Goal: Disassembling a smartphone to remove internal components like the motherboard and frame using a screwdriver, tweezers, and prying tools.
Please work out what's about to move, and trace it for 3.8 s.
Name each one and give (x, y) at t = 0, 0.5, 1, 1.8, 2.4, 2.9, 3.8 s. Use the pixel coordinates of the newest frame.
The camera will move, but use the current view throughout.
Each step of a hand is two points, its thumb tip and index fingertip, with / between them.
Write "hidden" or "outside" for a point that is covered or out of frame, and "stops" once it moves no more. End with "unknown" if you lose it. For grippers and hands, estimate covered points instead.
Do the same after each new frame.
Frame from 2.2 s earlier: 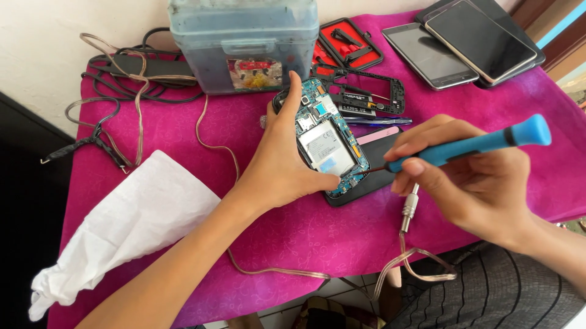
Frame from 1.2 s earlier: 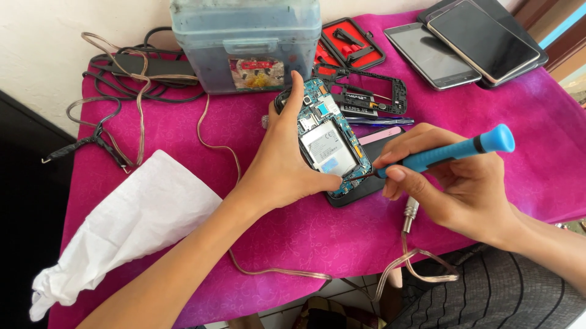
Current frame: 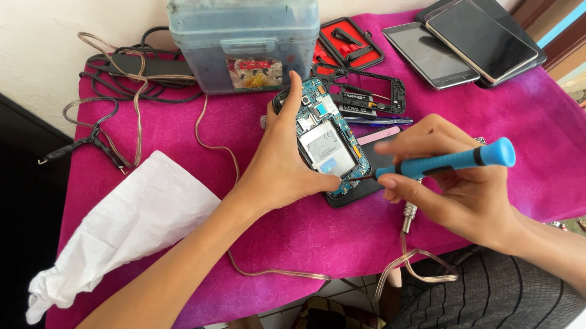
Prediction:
blue screwdriver: (435, 164) (434, 154) (470, 138) (577, 124) (577, 120) (581, 124) (574, 126)
right hand: (386, 179)/(388, 148) (408, 165)/(399, 147) (450, 141)/(431, 134) (523, 139)/(557, 121) (520, 136)/(555, 118) (500, 140)/(555, 121) (479, 146)/(506, 131)

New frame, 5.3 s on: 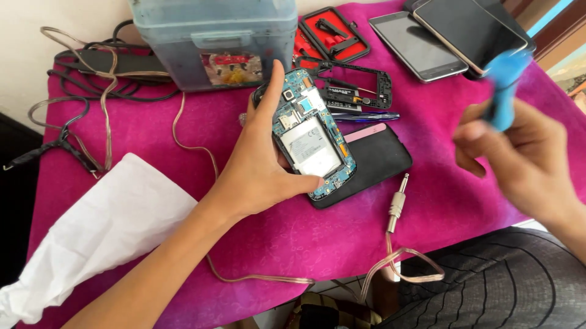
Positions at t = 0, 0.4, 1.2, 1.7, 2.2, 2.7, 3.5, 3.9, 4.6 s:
blue screwdriver: (502, 99) (375, 196) (383, 217) (389, 220) (391, 217) (391, 213) (394, 205) (366, 162) (362, 143)
right hand: (467, 132)/(464, 136) (352, 185)/(380, 174) (353, 180)/(392, 184) (354, 181)/(395, 188) (351, 184)/(395, 190) (352, 181)/(393, 178) (356, 184)/(376, 168) (351, 137)/(334, 113) (369, 140)/(336, 128)

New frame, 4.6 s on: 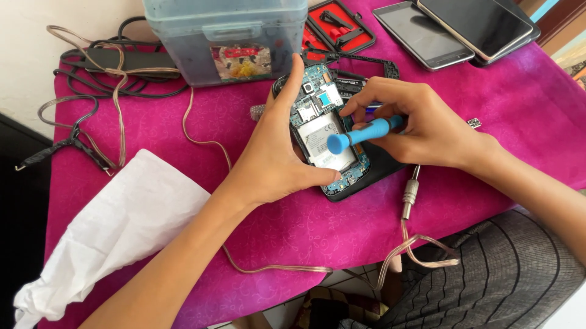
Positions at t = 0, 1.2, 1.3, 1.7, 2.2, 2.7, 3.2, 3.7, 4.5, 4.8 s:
opened smartphone with exposed circuit board: (320, 130) (321, 132) (321, 132) (321, 131) (322, 132) (320, 142) (318, 142) (319, 141) (317, 135) (311, 127)
blue screwdriver: (375, 130) (363, 112) (364, 112) (361, 111) (422, 39) (383, 98) (344, 101) stops
pink tweezers: (373, 121) (373, 121) (373, 121) (373, 121) (373, 121) (373, 121) (364, 127) (385, 110) (426, 76) (411, 89)
left hand: (338, 177)/(295, 53) (338, 178)/(294, 54) (338, 177)/(294, 53) (339, 177)/(295, 54) (344, 164)/(296, 56) (348, 160)/(310, 59) (347, 163)/(309, 58) (348, 163)/(309, 58) (345, 157)/(300, 53) (338, 144)/(282, 52)
right hand: (379, 129)/(346, 118) (345, 133)/(350, 117) (345, 133)/(350, 118) (345, 131)/(349, 118) (415, 68)/(413, 59) (376, 116)/(373, 89) (364, 136)/(361, 124) (358, 133)/(354, 122) (453, 55)/(438, 68) (407, 100)/(417, 88)

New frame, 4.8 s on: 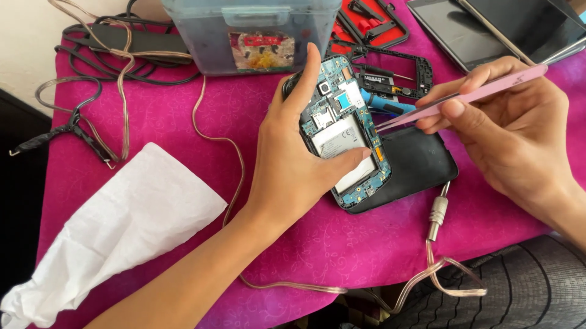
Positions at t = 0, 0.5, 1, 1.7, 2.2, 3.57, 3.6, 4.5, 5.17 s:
pink tweezers: (462, 99) (465, 113) (456, 105) (465, 132) (452, 157) (477, 129) (477, 121) (452, 97) (456, 99)
right hand: (449, 108)/(463, 96) (440, 123)/(464, 110) (440, 112)/(458, 104) (431, 134)/(453, 124) (420, 148)/(451, 149) (453, 121)/(493, 116) (453, 116)/(490, 107) (430, 109)/(445, 98) (437, 108)/(451, 98)

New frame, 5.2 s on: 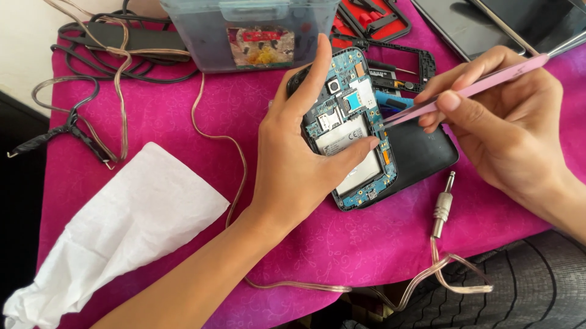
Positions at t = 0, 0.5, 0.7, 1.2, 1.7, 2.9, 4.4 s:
pink tweezers: (462, 93) (447, 100) (453, 105) (470, 118) (468, 120) (475, 107) (527, 82)
left hand: (374, 141)/(324, 38) (358, 144)/(321, 35) (366, 135)/(313, 34) (364, 136)/(302, 34) (364, 138)/(305, 35) (387, 149)/(341, 36) (379, 150)/(331, 30)
right hand: (441, 102)/(456, 91) (432, 106)/(445, 102) (441, 109)/(457, 104) (460, 125)/(475, 114) (459, 128)/(471, 116) (463, 114)/(478, 98) (515, 97)/(546, 74)

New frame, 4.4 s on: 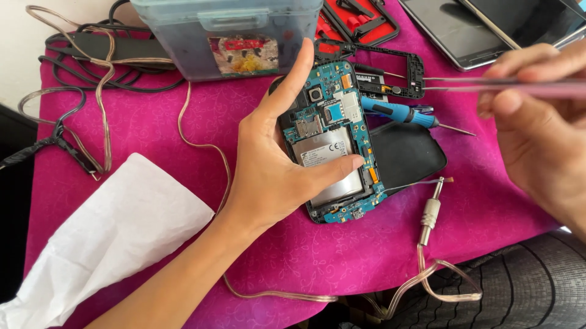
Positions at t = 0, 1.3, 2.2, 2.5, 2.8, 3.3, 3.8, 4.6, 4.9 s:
opened smartphone with exposed circuit board: (328, 142) (326, 143) (326, 143) (326, 143) (327, 144) (326, 143) (327, 141) (334, 154) (334, 158)
pink tweezers: (513, 88) (444, 202) (428, 209) (429, 211) (425, 210) (414, 203) (428, 206) (430, 164) (424, 167)
left hand: (361, 160)/(308, 41) (361, 157)/(303, 41) (359, 156)/(301, 41) (359, 157)/(303, 41) (361, 157)/(304, 42) (359, 152)/(295, 41) (359, 151)/(295, 39) (366, 166)/(323, 48) (363, 159)/(324, 52)
right hand: (501, 103)/(531, 80) (409, 196)/(441, 200) (414, 213)/(426, 201) (405, 206)/(426, 200) (400, 199)/(425, 204) (395, 194)/(439, 216) (401, 187)/(447, 215) (402, 140)/(413, 150) (398, 138)/(412, 159)

